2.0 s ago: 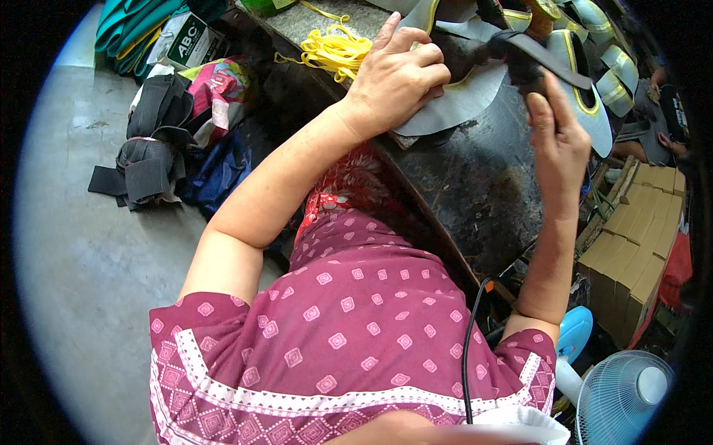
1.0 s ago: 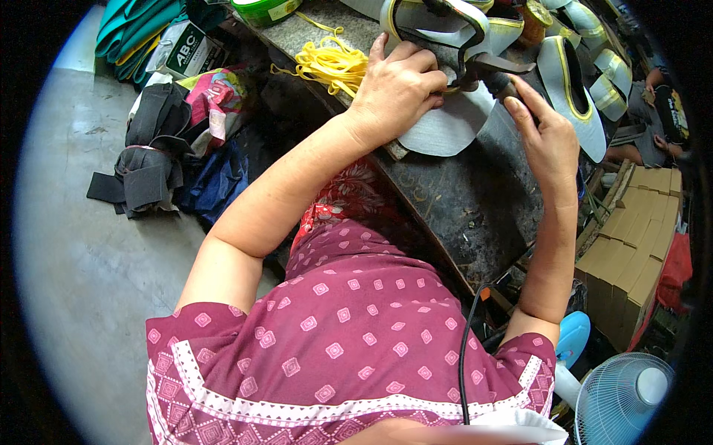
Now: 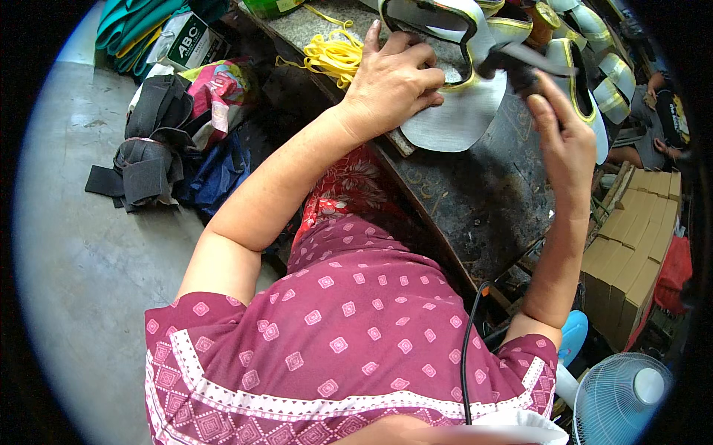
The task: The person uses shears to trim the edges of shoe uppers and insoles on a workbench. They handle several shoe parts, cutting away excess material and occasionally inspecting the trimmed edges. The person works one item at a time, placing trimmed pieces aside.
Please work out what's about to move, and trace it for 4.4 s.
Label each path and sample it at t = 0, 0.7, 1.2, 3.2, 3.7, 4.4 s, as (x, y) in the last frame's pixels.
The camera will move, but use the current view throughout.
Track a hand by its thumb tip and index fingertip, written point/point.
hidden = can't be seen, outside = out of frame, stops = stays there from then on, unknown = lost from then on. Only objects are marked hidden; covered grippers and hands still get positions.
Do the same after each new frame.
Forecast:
claw hammer with dark handle: (524, 73) (498, 88) (502, 86) (527, 67) (534, 60) (494, 80)
left hand: (437, 100)/(429, 83) (436, 99)/(433, 84) (443, 84)/(439, 74) (440, 101)/(436, 85) (436, 99)/(428, 83) (441, 89)/(443, 81)
right hand: (527, 92)/(528, 71) (509, 109)/(515, 86) (511, 108)/(517, 87) (515, 97)/(519, 77) (519, 94)/(526, 74) (502, 104)/(508, 83)

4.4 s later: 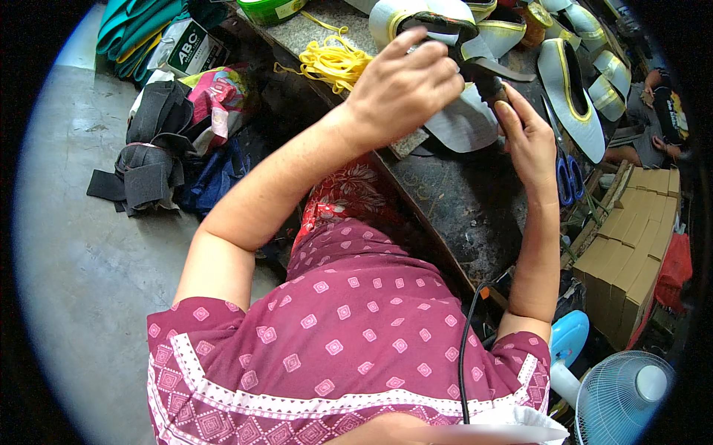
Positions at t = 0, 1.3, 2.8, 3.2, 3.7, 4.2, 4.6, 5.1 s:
claw hammer with dark handle: (488, 82) (482, 84) (507, 75) (487, 85) (470, 96) (473, 95) (462, 102) (463, 102)
grey shoe upper with yellow edge: (459, 85) (438, 75) (432, 81) (432, 79) (431, 75) (433, 70) (429, 72) (426, 71)
left hand: (436, 92)/(437, 84) (429, 115)/(428, 96) (417, 113)/(421, 109) (417, 114)/(425, 107) (404, 118)/(412, 99) (402, 121)/(411, 103) (397, 121)/(407, 98) (394, 123)/(396, 108)
right hand: (497, 105)/(502, 85) (489, 104)/(495, 83) (498, 105)/(504, 82) (495, 109)/(499, 87) (482, 117)/(488, 96) (489, 111)/(497, 88) (472, 123)/(478, 101) (471, 120)/(479, 103)

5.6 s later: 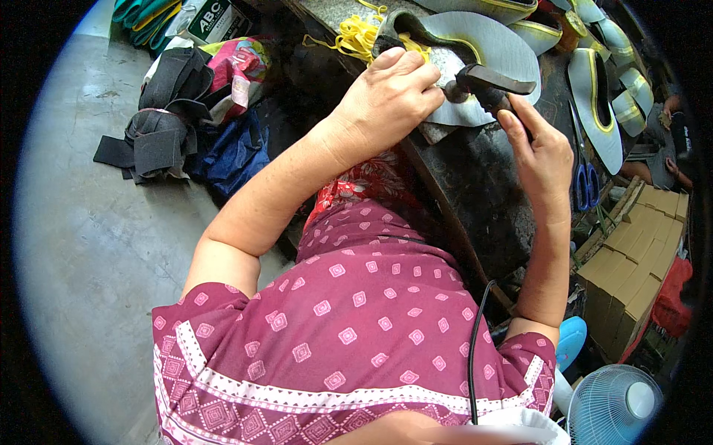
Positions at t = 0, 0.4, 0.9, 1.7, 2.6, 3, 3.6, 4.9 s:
claw hammer with dark handle: (490, 93) (479, 92) (533, 96) (547, 75) (643, 156) (647, 153) (643, 159) (631, 154)
grey shoe upper with yellow edge: (466, 60) (469, 59) (474, 69) (485, 100) (582, 124) (581, 129) (578, 135) (563, 134)
bundle of yellow strips: (358, 37) (358, 37) (358, 37) (358, 37) (390, 53) (391, 52) (379, 38) (349, 13)
left hand: (423, 106)/(428, 97) (425, 107)/(427, 99) (431, 110)/(452, 88) (476, 109)/(488, 78) (341, 53)/(341, 31) (341, 45)/(347, 16) (338, 18)/(332, 5) outside
right hand: (503, 115)/(510, 96) (491, 110)/(499, 89) (537, 118)/(543, 102) (539, 94)/(523, 67) (641, 159)/(634, 142) (638, 165)/(632, 148) (635, 170)/(631, 151) (622, 163)/(618, 145)

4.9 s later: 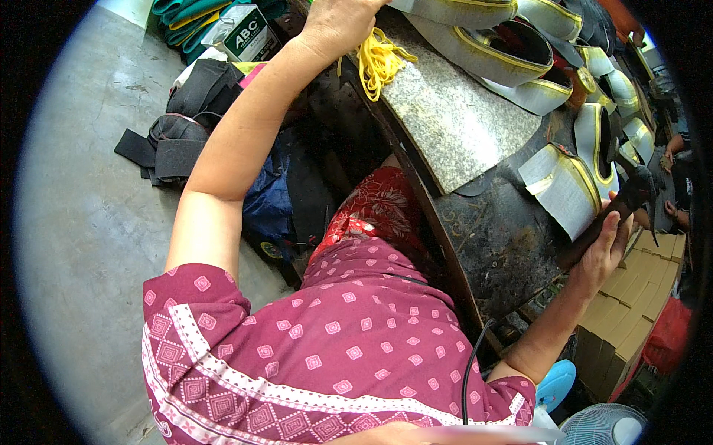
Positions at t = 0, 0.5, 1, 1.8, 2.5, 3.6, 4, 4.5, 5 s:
claw hammer with dark handle: (625, 204) (622, 203) (622, 200) (623, 196) (621, 196) (617, 199) (583, 163) (571, 193) (569, 120)
grey shoe upper with yellow edge: (563, 187) (560, 189) (557, 187) (559, 186) (558, 186) (555, 185) (530, 190) (503, 235) (497, 167)
left hand: (366, 8)/outside outside outside (308, 66)/(315, 66) (362, 131)/(363, 127) (328, 113)/(315, 102) (513, 177)/(536, 149) (498, 238)/(503, 201) (477, 134)/(461, 123)
right hand: (615, 212)/(613, 196) (616, 214)/(613, 196) (614, 211)/(610, 192) (613, 209)/(610, 193) (613, 208)/(611, 192) (607, 204)/(609, 190) (560, 185)/(571, 172) (557, 217)/(569, 195) (553, 141)/(576, 122)

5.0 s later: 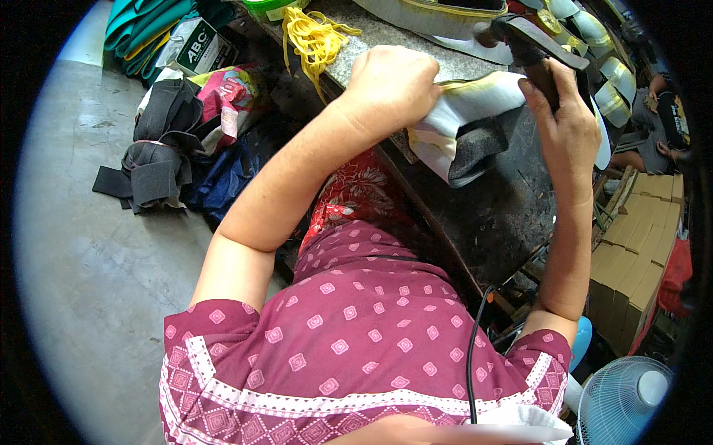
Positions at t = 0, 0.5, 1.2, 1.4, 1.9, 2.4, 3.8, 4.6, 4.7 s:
claw hammer with dark handle: (535, 61) (495, 97) (502, 77) (485, 99) (546, 74) (480, 106) (586, 84) (488, 71) (488, 69)
grey shoe upper with yellow edge: (466, 125) (457, 127) (457, 131) (457, 132) (465, 126) (458, 136) (482, 147) (457, 133) (457, 132)
left hand: (439, 94)/(420, 86) (429, 100)/(419, 84) (430, 102)/(433, 102) (430, 104)/(432, 100) (420, 114)/(428, 108) (428, 109)/(422, 101) (445, 116)/(435, 109) (440, 112)/(426, 103) (437, 108)/(423, 99)
right hand: (521, 86)/(543, 62) (500, 122)/(510, 94) (504, 110)/(513, 80) (487, 122)/(497, 97) (523, 104)/(535, 71) (484, 128)/(492, 98) (557, 131)/(553, 95) (488, 99)/(501, 67) (483, 91)/(498, 61)

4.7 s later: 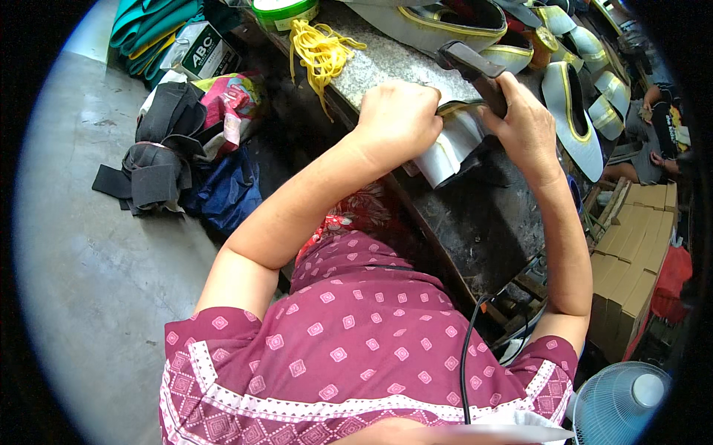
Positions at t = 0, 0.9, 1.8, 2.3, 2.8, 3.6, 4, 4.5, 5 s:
claw hammer with dark handle: (486, 82) (523, 70) (501, 85) (517, 89) (524, 84) (519, 124) (545, 208) (533, 175) (557, 219)
grey shoe upper with yellow edge: (455, 142) (464, 130) (458, 134) (460, 135) (464, 137) (462, 140) (473, 138) (483, 96) (464, 88)
left hand: (436, 120)/(423, 110) (433, 115)/(437, 110) (426, 119)/(427, 117) (428, 118)/(427, 114) (425, 129)/(421, 124) (424, 131)/(414, 125) (490, 111)/(458, 87) (406, 74)/(413, 58) (388, 80)/(414, 82)
right hand: (480, 104)/(496, 75) (514, 95)/(515, 75) (512, 107)/(513, 86) (508, 122)/(510, 96) (529, 109)/(531, 82) (524, 154)/(526, 131) (545, 229)/(556, 214) (536, 188)/(544, 164) (506, 113)/(496, 107)

